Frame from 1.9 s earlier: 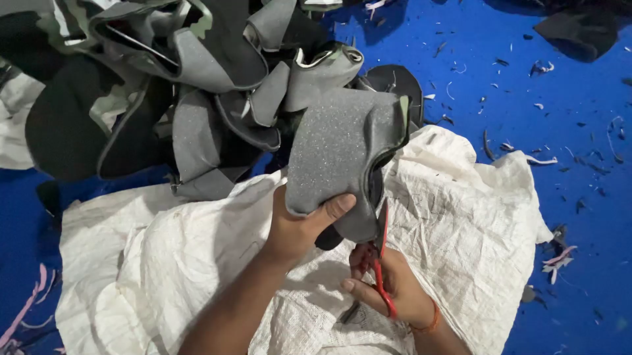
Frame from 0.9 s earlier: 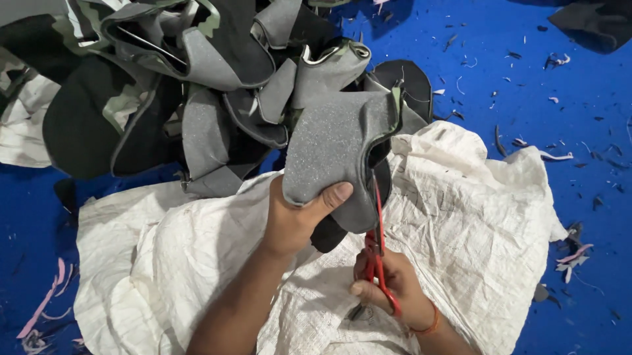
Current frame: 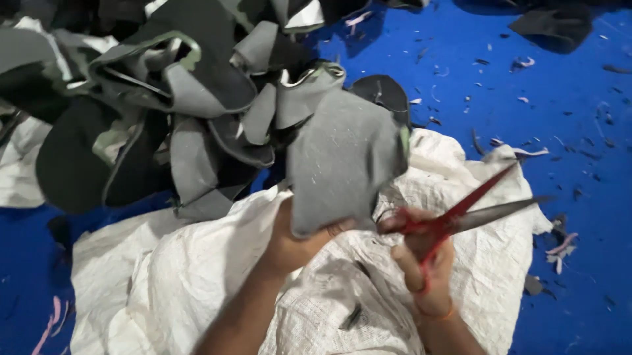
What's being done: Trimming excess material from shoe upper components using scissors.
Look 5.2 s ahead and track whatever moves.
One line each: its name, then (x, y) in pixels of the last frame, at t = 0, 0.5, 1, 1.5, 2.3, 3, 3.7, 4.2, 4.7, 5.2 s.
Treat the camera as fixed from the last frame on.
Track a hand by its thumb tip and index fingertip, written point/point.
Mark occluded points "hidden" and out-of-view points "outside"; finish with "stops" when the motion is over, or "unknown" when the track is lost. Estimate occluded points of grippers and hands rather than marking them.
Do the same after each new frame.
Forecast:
red-handled scissors: (446, 225) (410, 266) (418, 219) (430, 206) (535, 245) (484, 210) (465, 228) (490, 213) (476, 231) (472, 230)
black and grey shoe upper: (344, 163) (345, 210) (302, 173) (335, 186) outside hidden hidden hidden hidden hidden
black and grey shoe upper: hidden (332, 148) (332, 148) (332, 148) (332, 148) (341, 181) (426, 227) (398, 215) (355, 209) (395, 238)
left hand: (350, 227)/(344, 201) (345, 213)/(352, 189) (301, 244)/(305, 198) (313, 216)/(348, 212) outside (338, 208)/(338, 186) (404, 234)/(404, 202) (333, 183)/(360, 193) (310, 212)/(298, 207) (344, 263)/(337, 243)
right hand: (392, 247)/(409, 211) (375, 271)/(387, 247) (376, 250)/(389, 211) (385, 231)/(406, 195) (490, 239)/(508, 219) (450, 217)/(456, 199) (432, 278)/(441, 202) (455, 227)/(439, 197) (436, 256)/(461, 213) (413, 246)/(440, 220)

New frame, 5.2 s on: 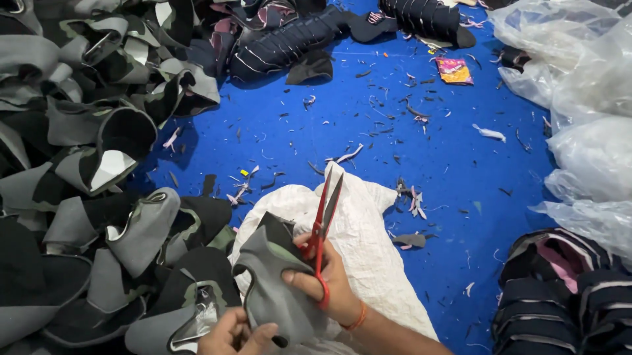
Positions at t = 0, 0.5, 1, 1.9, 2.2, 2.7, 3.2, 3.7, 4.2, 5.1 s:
red-handled scissors: (318, 235) (326, 226) (331, 236) (334, 206) (347, 207) (330, 297) (339, 275) (348, 296) (319, 284) (348, 268)
black and grey shoe upper: (278, 281) (292, 272) (285, 269) (292, 249) (293, 251) (295, 245) (296, 238) (302, 241) (303, 242) (312, 235)
left hand: (269, 332)/(255, 317) (275, 318)/(277, 300) (298, 263)/(299, 253) (290, 262)/(285, 262) (282, 260)/(279, 264) (280, 256)/(280, 260) (242, 253)/(243, 255) (279, 246)/(275, 248) (265, 248)/(266, 250) (269, 215)/(247, 207)
right hand: (286, 280)/(294, 244) (307, 247)/(306, 230) (314, 264)/(326, 227) (320, 239)/(330, 217) (334, 243)/(343, 218) (345, 312)/(338, 324) (346, 299)/(346, 300) (357, 338)/(345, 313) (331, 302)/(324, 302) (354, 306)/(351, 293)

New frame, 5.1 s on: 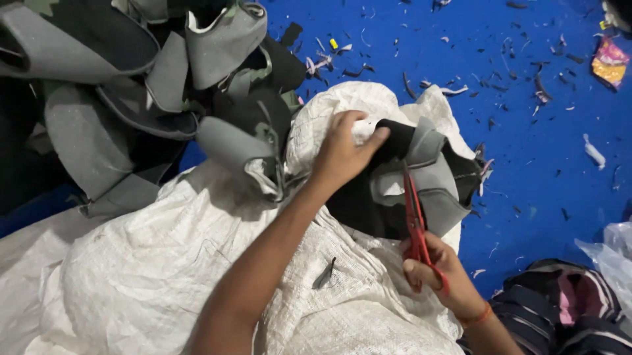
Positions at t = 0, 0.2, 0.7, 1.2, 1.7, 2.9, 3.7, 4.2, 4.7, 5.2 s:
red-handled scissors: (416, 229) (406, 234) (515, 237) (485, 220) (499, 207) (437, 171) (356, 221) (353, 228) (344, 228) (342, 229)
black and grey shoe upper: (410, 179) (405, 192) (404, 190) (454, 176) (425, 162) (362, 143) (315, 152) (311, 154) (308, 148) (309, 141)
left hand: (379, 133)/(357, 109) (427, 145)/(396, 116) (396, 159)/(383, 148) (406, 206)/(382, 187) (361, 180)/(377, 164) (340, 199)/(335, 133) (310, 187)/(315, 143) (303, 186)/(309, 143) (296, 179)/(300, 137) (296, 182)/(297, 139)
right hand: (404, 264)/(402, 251) (397, 270)/(396, 258) (452, 271)/(481, 212) (406, 215)/(450, 203) (412, 211)/(452, 189) (369, 205)/(393, 176) (365, 271)/(333, 232) (352, 279)/(334, 239) (329, 257)/(337, 250) (333, 283)/(323, 246)

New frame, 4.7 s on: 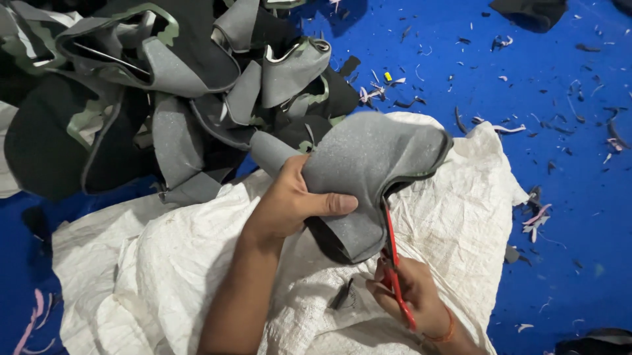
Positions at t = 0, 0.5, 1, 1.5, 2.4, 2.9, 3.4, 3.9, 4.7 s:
red-handled scissors: (391, 260) (389, 261) (390, 253) (394, 250) (406, 255) (401, 267) (389, 262) (429, 249) (454, 184)
black and grey shoe upper: (367, 179) (369, 174) (371, 178) (372, 179) (388, 164) (385, 166) (362, 132) (376, 155) (394, 250)
left hand: (353, 206)/(361, 169) (352, 209)/(357, 170) (351, 214)/(359, 181) (353, 216)/(363, 165) (364, 217)/(370, 180) (350, 225)/(353, 187) (343, 213)/(332, 176) (354, 210)/(349, 156) (399, 228)/(415, 179)
right hand: (373, 287)/(381, 281) (376, 313)/(368, 274) (403, 303)/(366, 261) (406, 301)/(372, 262) (389, 285)/(384, 273) (380, 298)/(377, 270) (374, 281)/(382, 274) (394, 277)/(404, 254) (421, 220)/(440, 201)

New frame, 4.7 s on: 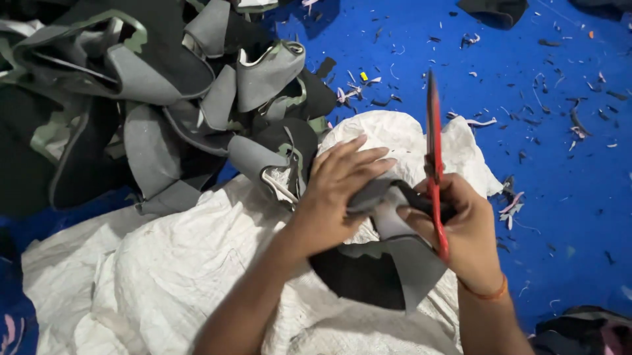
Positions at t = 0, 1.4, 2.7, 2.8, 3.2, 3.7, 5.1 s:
red-handled scissors: (434, 173) (401, 235) (449, 218) (478, 206) (505, 195) (549, 219) (409, 258)
black and grey shoe upper: (380, 242) (341, 255) (350, 223) (359, 192) (401, 190) (401, 150) (348, 188)
left hand: (383, 219)/(397, 170) (368, 204)/(365, 197) (341, 179)/(342, 165) (340, 204)/(335, 189) (410, 239)/(396, 229) (382, 220)/(378, 164) (340, 193)/(350, 161)
right hand: (405, 211)/(423, 191) (395, 255)/(405, 226) (411, 229)/(420, 210) (422, 223)/(440, 201) (422, 217)/(448, 194) (444, 232)/(483, 194) (475, 303)/(398, 297)

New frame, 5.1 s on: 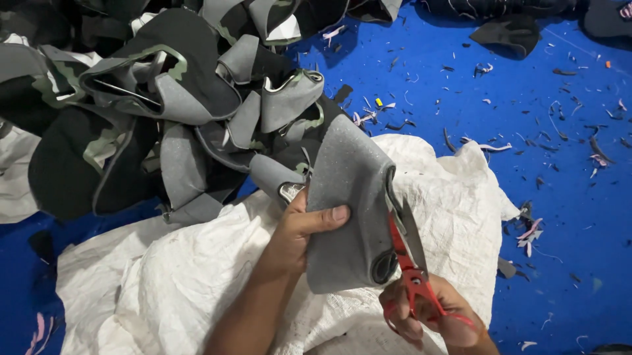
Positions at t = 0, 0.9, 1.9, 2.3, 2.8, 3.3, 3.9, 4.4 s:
red-handled scissors: (413, 274) (416, 269) (543, 212) (414, 259) (401, 253) (411, 255) (482, 185) (478, 194)
black and grey shoe upper: (351, 205) (351, 196) (371, 184) (319, 151) (326, 161) (320, 157) (344, 159) (346, 167)
left hand: (342, 209)/(353, 180) (345, 212)/(349, 181) (383, 231)/(390, 204) (344, 202)/(347, 168) (351, 213)/(356, 181) (346, 206)/(351, 178) (295, 193)/(343, 170) (300, 178)/(342, 176)
right hand: (478, 319)/(404, 314) (410, 318)/(401, 300) (457, 210)/(491, 201) (404, 311)/(392, 270) (401, 307)/(383, 281) (377, 283)/(386, 279) (409, 198)/(437, 184) (408, 209)/(430, 192)

